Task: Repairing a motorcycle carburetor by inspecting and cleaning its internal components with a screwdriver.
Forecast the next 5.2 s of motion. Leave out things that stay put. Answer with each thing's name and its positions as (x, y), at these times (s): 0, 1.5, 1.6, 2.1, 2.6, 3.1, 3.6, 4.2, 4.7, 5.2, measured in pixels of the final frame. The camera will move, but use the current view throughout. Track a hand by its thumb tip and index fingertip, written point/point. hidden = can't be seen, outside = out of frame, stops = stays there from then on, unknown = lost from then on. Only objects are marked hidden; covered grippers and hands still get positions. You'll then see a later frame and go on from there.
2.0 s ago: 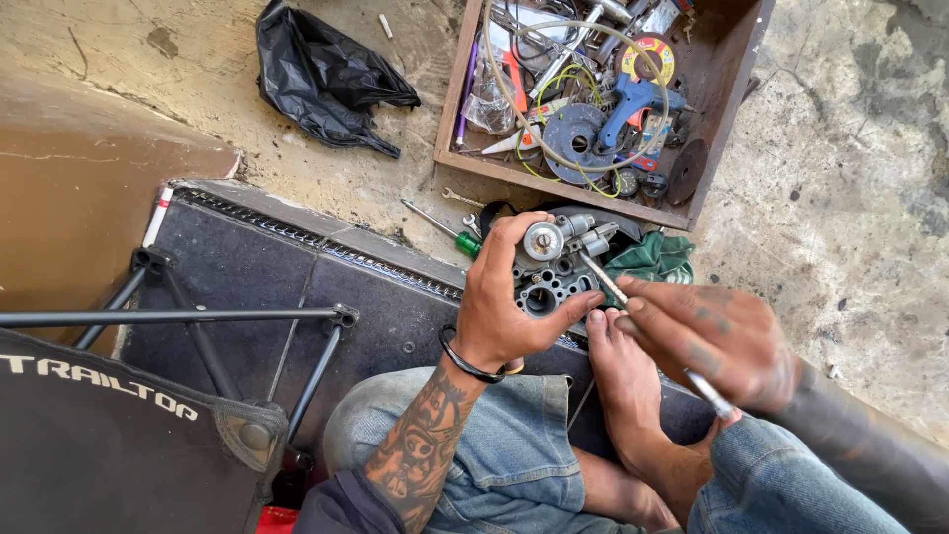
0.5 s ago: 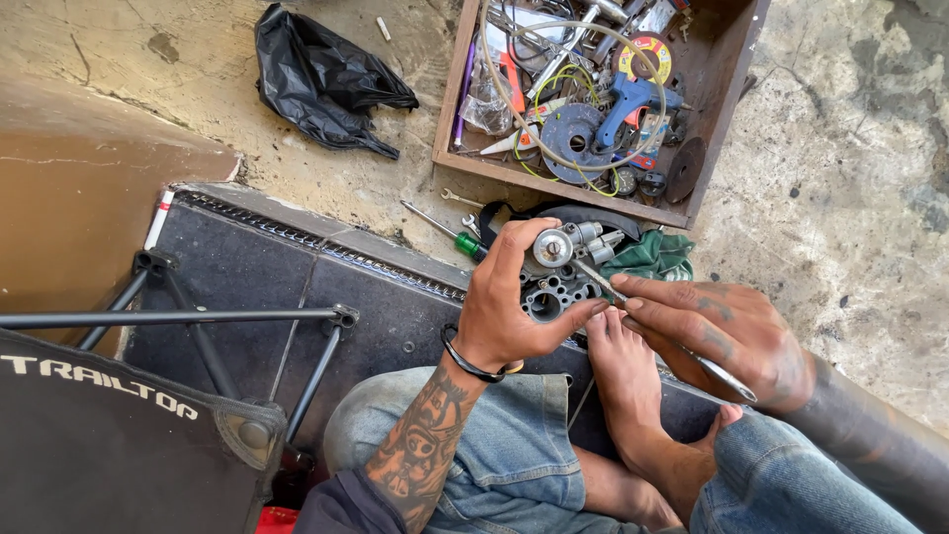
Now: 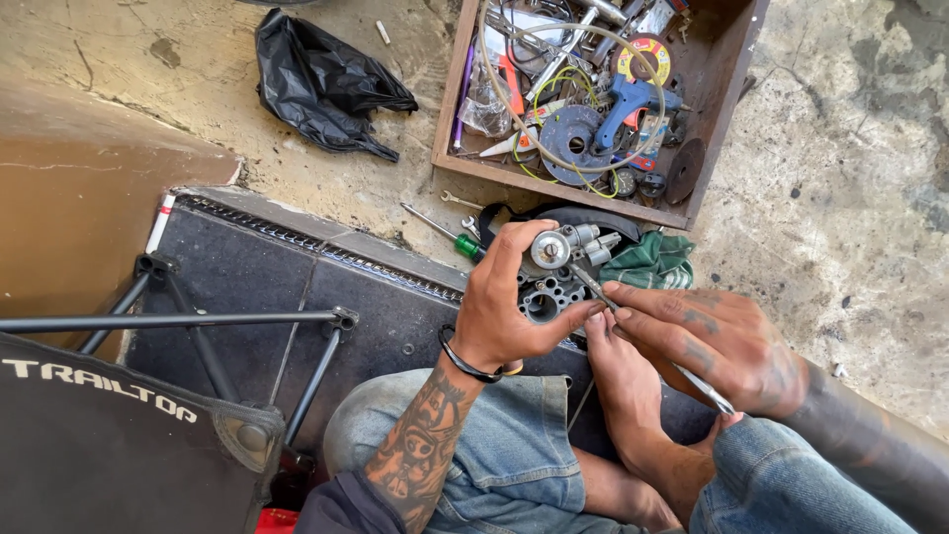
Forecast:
grey metal carburetor: (560, 271) (558, 274) (560, 280) (559, 313) (552, 325) (557, 328) (554, 318) (552, 313) (549, 321) (555, 323)
long thin metal screwdriver: (652, 338) (758, 298) (779, 272) (775, 261) (755, 284) (751, 285) (753, 305) (748, 287) (757, 292) (759, 285)
left hand: (595, 307)/(555, 225) (591, 310)/(549, 225) (591, 320)/(552, 233) (576, 359)/(550, 263) (564, 378)/(544, 275) (574, 380)/(553, 278) (573, 369)/(550, 267) (563, 364)/(542, 261) (562, 373)/(544, 267) (572, 377)/(550, 274)
right hand: (627, 335)/(627, 318) (708, 307)/(726, 288) (736, 285)/(766, 262) (763, 273)/(784, 250) (729, 306)/(745, 282) (718, 308)/(730, 287) (709, 322)/(735, 298) (712, 309)/(731, 280) (728, 311)/(747, 288) (732, 308)/(743, 285)

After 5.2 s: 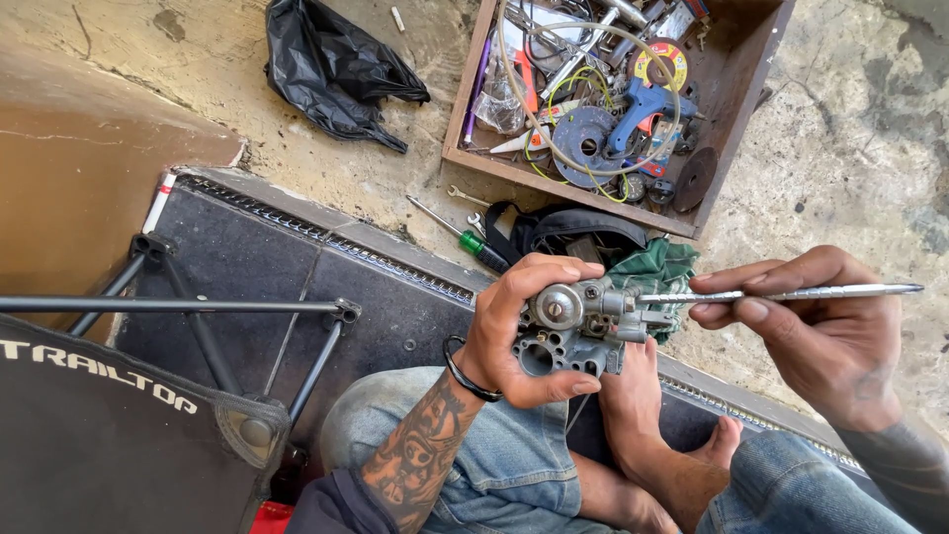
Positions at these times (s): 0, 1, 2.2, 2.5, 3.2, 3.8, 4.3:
grey metal carburetor: (577, 325) (579, 320) (562, 301) (560, 293) (558, 280) (550, 282) (557, 289)
long thin metal screwdriver: (780, 294) (776, 312) (733, 259) (738, 293) (718, 302) (719, 249) (695, 266)
left hand: (592, 379)/(574, 275) (601, 371)/(579, 269) (574, 341)/(556, 247) (563, 326)/(551, 240) (568, 303)/(548, 229) (552, 283)/(539, 229) (569, 295)/(558, 241)
right hand: (752, 316)/(764, 292) (732, 327)/(755, 304) (732, 268)/(741, 254) (719, 299)/(730, 281) (697, 299)/(707, 292) (701, 250)/(709, 246) (698, 262)/(700, 258)

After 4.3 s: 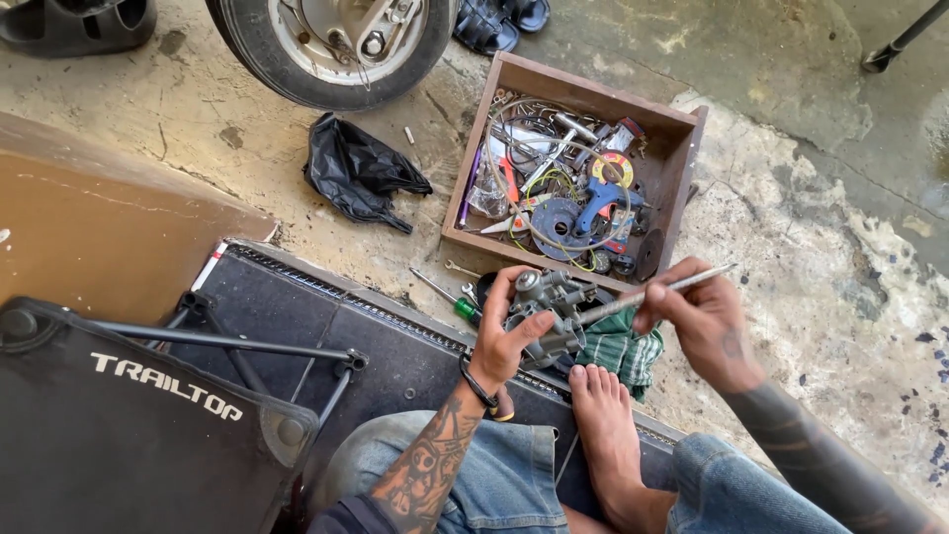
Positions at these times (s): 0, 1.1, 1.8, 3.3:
grey metal carburetor: (544, 313) (505, 298) (451, 269) (451, 263)
long thin metal screwdriver: (652, 292) (743, 312) (932, 432) (649, 170)
left hand: (553, 313)/(543, 277) (509, 290)/(495, 251) (427, 260)/(445, 245) (424, 255)/(432, 224)
right hand: (654, 288)/(656, 286) (751, 304)/(751, 306) (935, 423)/(926, 433) (720, 220)/(669, 169)

